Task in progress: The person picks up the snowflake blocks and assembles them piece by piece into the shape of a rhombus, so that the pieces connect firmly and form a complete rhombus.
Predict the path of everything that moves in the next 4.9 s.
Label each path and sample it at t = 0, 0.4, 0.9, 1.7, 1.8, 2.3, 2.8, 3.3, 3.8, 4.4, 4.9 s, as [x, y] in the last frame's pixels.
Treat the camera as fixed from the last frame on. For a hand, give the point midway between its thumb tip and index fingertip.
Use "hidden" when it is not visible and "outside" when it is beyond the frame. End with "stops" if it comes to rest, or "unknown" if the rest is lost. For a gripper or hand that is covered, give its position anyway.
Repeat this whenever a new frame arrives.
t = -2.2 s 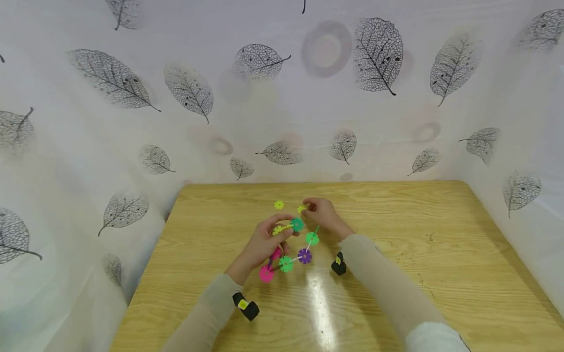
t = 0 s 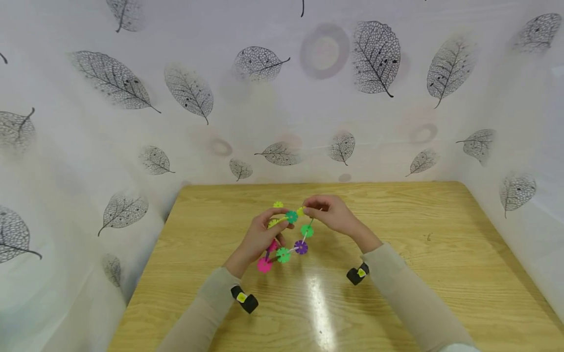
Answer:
multicolored snowflake block assembly: [285, 240] [286, 240] [287, 239] [286, 241] [286, 240] [286, 244] [288, 250] [288, 254] [286, 259] stops
yellow snowflake block: [300, 211] [299, 211] [297, 212] [297, 212] [297, 212] [296, 212] [292, 215] [288, 217] [285, 222] stops
left hand: [289, 217] [290, 217] [289, 218] [290, 218] [290, 218] [287, 220] [288, 224] [286, 224] [284, 228] stops
right hand: [303, 209] [302, 210] [299, 210] [299, 210] [298, 211] [298, 211] [294, 212] [292, 209] [286, 203] [281, 203] [278, 204]

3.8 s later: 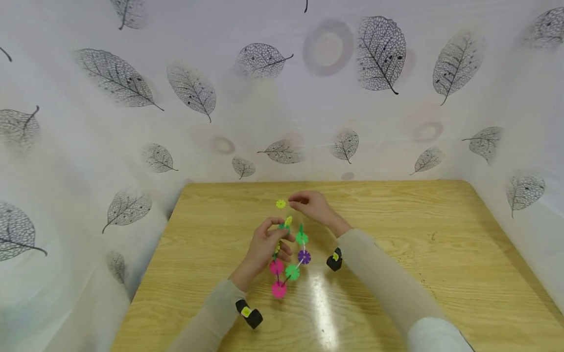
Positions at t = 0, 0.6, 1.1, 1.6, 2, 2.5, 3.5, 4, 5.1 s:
yellow snowflake block: [281, 203] [281, 204] [280, 203] [282, 204] [285, 206] [287, 208] [292, 201] [292, 201] [293, 206]

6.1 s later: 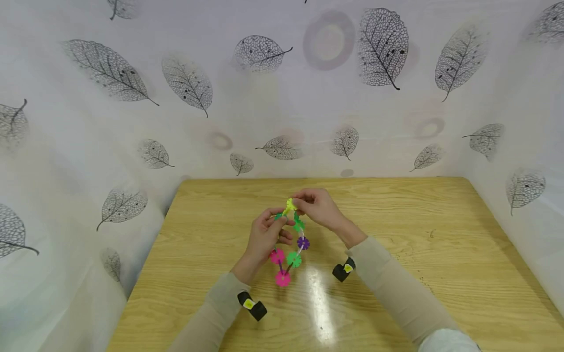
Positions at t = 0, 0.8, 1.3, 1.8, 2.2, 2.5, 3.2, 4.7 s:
multicolored snowflake block assembly: [288, 244] [289, 242] [289, 240] [290, 238] [289, 239] [289, 239] [295, 240] [305, 226]
yellow snowflake block: [291, 204] [291, 205] [290, 200] [289, 198] [290, 198] [290, 198] [293, 201] [304, 194]
left hand: [287, 215] [287, 213] [284, 207] [285, 204] [285, 203] [285, 202] [290, 205] [297, 199]
right hand: [291, 201] [291, 201] [298, 200] [295, 208] [294, 209] [294, 207] [295, 201] [307, 194]

